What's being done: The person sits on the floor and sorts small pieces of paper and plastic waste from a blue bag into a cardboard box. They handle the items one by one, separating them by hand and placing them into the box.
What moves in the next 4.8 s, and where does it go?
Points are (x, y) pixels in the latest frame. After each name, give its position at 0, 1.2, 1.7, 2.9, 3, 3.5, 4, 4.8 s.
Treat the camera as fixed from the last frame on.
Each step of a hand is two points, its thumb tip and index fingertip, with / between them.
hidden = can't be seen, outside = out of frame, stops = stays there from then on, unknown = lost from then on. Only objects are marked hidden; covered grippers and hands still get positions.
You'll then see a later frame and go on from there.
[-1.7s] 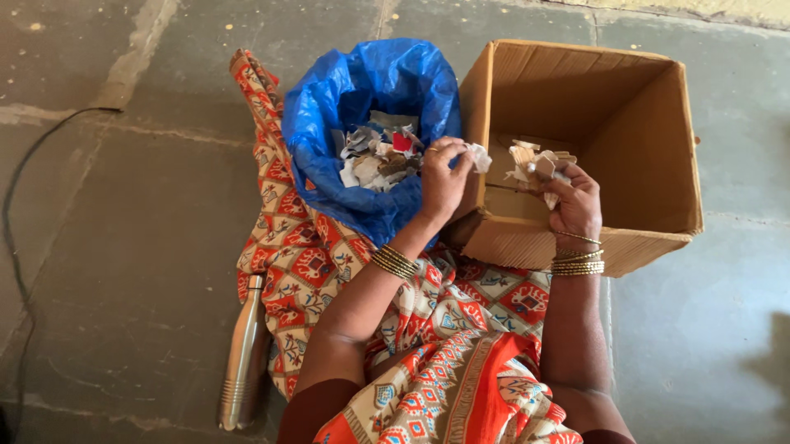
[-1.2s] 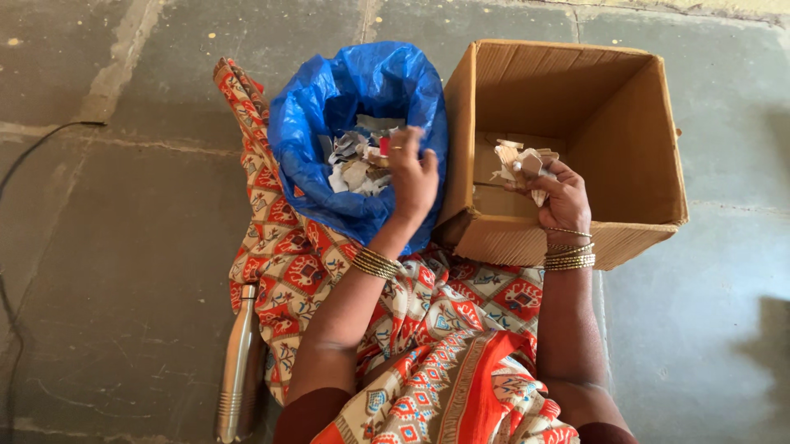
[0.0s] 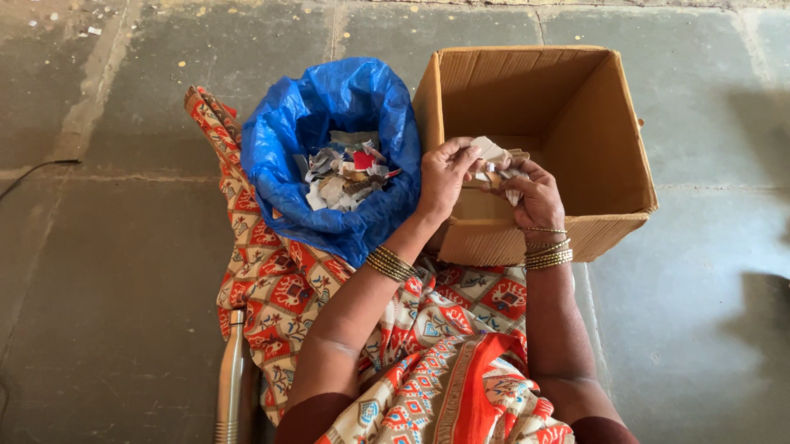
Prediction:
small white and blue scrap: (490, 166) (490, 168) (495, 177) (393, 140) hidden hidden hidden hidden
brown cardboard strip: hidden hidden hidden (482, 172) (482, 172) (478, 176) (484, 170) (422, 142)
left hand: (479, 148)/(481, 144) (456, 181)/(462, 175) (488, 180)/(484, 169) (394, 143)/(377, 126) (382, 148)/(355, 123) (453, 173)/(471, 152) (463, 166)/(468, 155) (410, 158)/(413, 153)

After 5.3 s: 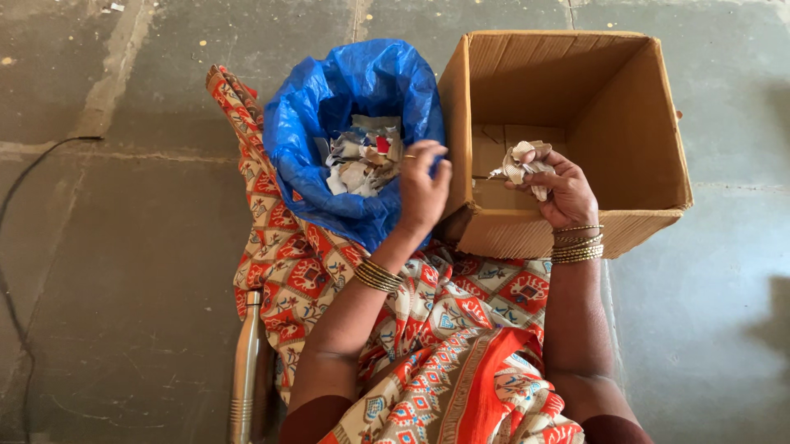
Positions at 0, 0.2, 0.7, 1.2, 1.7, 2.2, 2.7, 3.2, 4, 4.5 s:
bunch of torn paper scraps: (526, 165) (526, 165) (531, 163) (535, 160) (528, 164) (517, 174) (515, 179) (515, 177) (565, 172) (564, 180)
long white paper scrap: (497, 173) (496, 175) (498, 169) (494, 166) (393, 134) stops
red scrap: hidden hidden hidden hidden hidden hidden hidden hidden (520, 159) (487, 166)
left hand: (445, 157)/(443, 147) (487, 181)/(481, 168) (483, 176)/(481, 171) (471, 175)/(471, 170) (407, 151)/(377, 124) (498, 166)/(493, 158) (503, 162)/(498, 155) (502, 161)/(500, 157) (498, 161)/(502, 155) (470, 170)/(472, 163)
right hand: (528, 177)/(530, 160) (528, 176)/(529, 160) (529, 175)/(532, 157) (535, 170)/(539, 153) (529, 176)/(529, 158) (521, 184)/(519, 172) (520, 189)/(517, 178) (519, 187)/(518, 179) (567, 181)/(570, 170) (559, 187)/(567, 174)

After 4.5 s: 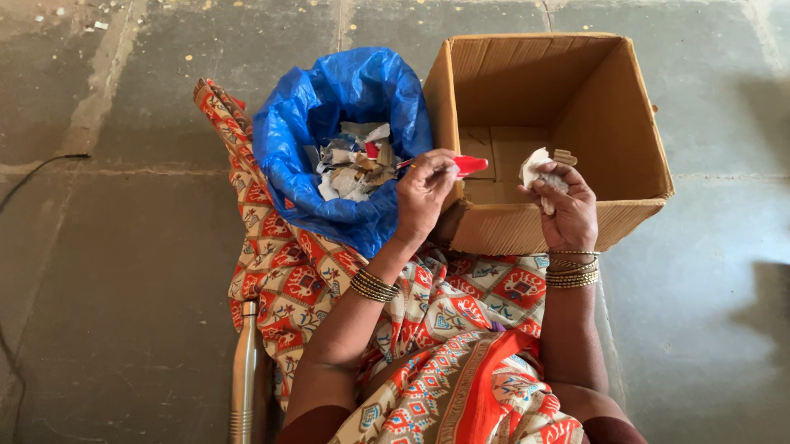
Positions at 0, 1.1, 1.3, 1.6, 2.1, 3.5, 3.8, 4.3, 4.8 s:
bunch of torn paper scraps: (544, 174) (584, 227) (531, 228) (513, 234) (506, 230) (534, 152) (535, 149) hidden hidden
red scrap: (469, 165) (320, 159) stops
white scrap with red print: hidden hidden hidden hidden (450, 196) (352, 186) stops
left hand: (453, 170)/(454, 163) (455, 219)/(455, 211) (484, 239)/(500, 212) (485, 236)/(496, 222) (439, 200)/(441, 199) (434, 234)/(433, 221) (423, 235)/(422, 220) (399, 241)/(395, 224) (391, 242)/(383, 222)
right hand: (540, 181)/(547, 168) (580, 237)/(586, 215) (537, 242)/(533, 223) (516, 243)/(511, 226) (509, 235)/(505, 219) (527, 158)/(539, 140) (528, 157)/(536, 140) (561, 152)/(526, 141) (499, 225)/(522, 196)

